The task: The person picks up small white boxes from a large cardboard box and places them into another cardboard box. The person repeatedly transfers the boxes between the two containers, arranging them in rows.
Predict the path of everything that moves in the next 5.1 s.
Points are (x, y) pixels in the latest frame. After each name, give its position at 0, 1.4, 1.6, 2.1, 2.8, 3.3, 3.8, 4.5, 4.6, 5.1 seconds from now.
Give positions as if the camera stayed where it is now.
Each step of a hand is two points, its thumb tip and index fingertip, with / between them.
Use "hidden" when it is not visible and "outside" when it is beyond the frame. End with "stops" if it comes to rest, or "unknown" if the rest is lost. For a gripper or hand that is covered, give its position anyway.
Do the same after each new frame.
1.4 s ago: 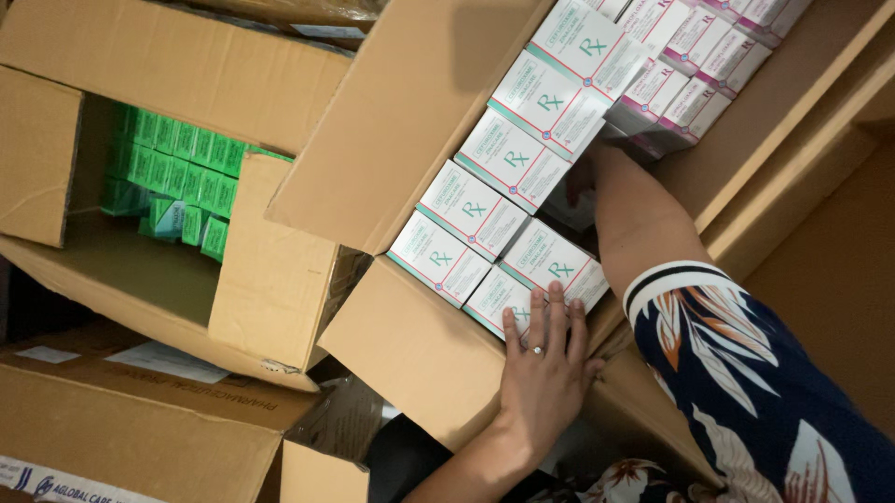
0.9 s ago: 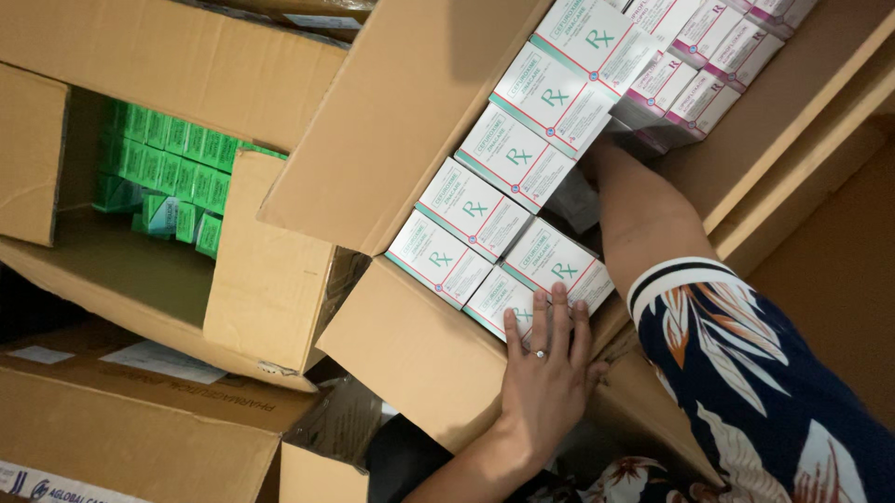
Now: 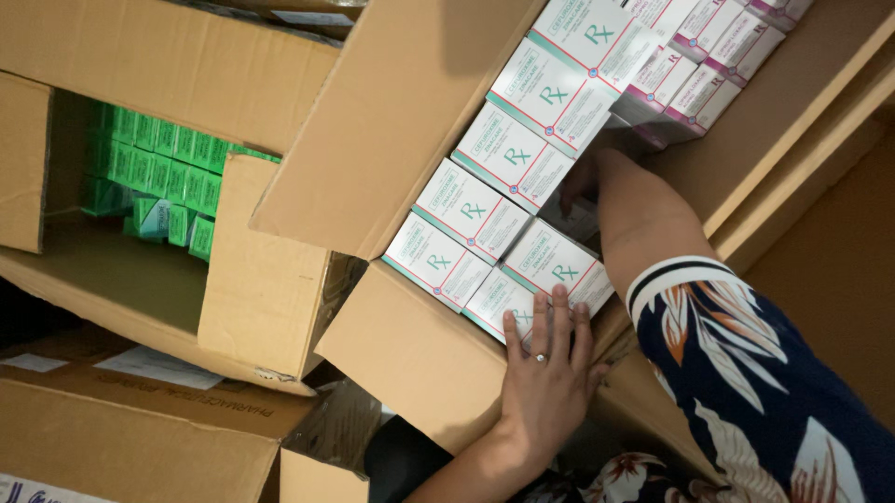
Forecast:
white Rx medicine box with green print: hidden (560, 254) (571, 236) (573, 247) (623, 126) hidden hidden hidden hidden hidden
white Rx medicine box with green print: hidden (610, 228) (636, 261) (653, 215) (674, 128) hidden hidden hidden hidden hidden
left hand: (606, 368)/(580, 307) (615, 273)/(545, 210) (574, 264)/(544, 208) (591, 273)/(546, 217) (590, 296)/(583, 249) (574, 308)/(577, 262) (570, 322)/(581, 272) (568, 319)/(575, 267) stops
right hand: (527, 130)/(546, 116) (618, 276)/(586, 172) (659, 299)/(622, 175) (707, 242)/(655, 146) (610, 108)/(631, 101) (567, 160)/(590, 149) (563, 169)/(581, 158) (547, 137)/(558, 121) (543, 133)/(554, 116) (533, 115)/(540, 96)

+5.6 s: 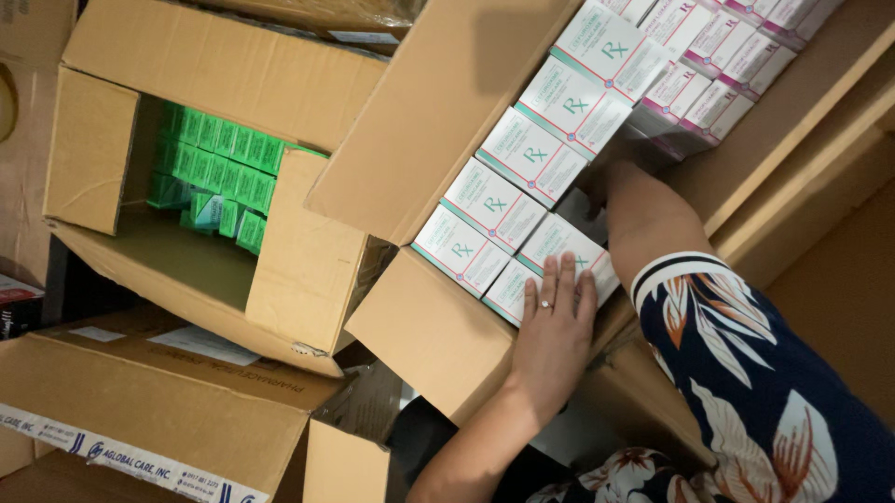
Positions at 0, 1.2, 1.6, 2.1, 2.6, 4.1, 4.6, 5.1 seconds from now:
white Rx medicine box with green print: hidden hidden hidden hidden hidden (662, 283) (659, 296) (695, 331)
white Rx medicine box with green print: hidden hidden hidden hidden hidden (717, 380) (866, 391) (825, 386)
left hand: (575, 318)/(584, 271) (794, 398)/(834, 349) (823, 400)/(855, 357) (855, 423)/(889, 377) (863, 415)/outside (659, 332)/(643, 286) (616, 306)/(646, 277) (647, 333)/(692, 299)
right hand: (533, 145)/(534, 126) outside outside outside outside (769, 359)/(750, 329) outside outside/(892, 330)

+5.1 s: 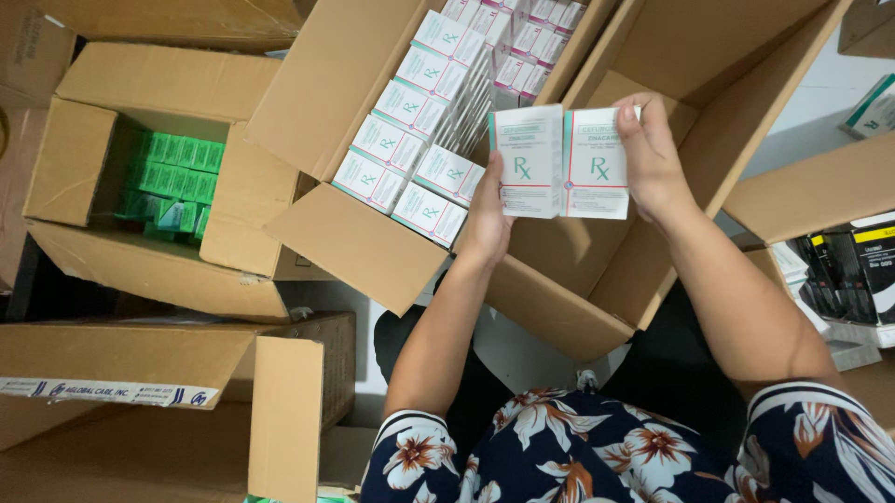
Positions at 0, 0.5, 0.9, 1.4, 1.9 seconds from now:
white Rx medicine box with green print: (529, 161) (531, 166) (538, 171) (519, 151) (484, 128)
white Rx medicine box with green print: (597, 163) (590, 158) (592, 168) (553, 157) (503, 135)
left hand: (493, 157)/(527, 148) (497, 161)/(535, 154) (503, 161)/(538, 153) (522, 166)/(509, 141) (500, 205)/(468, 183)
right hand: (626, 109)/(615, 118) (611, 110)/(605, 110) (597, 122)/(598, 111) (554, 160)/(570, 105) (473, 116)/(500, 115)

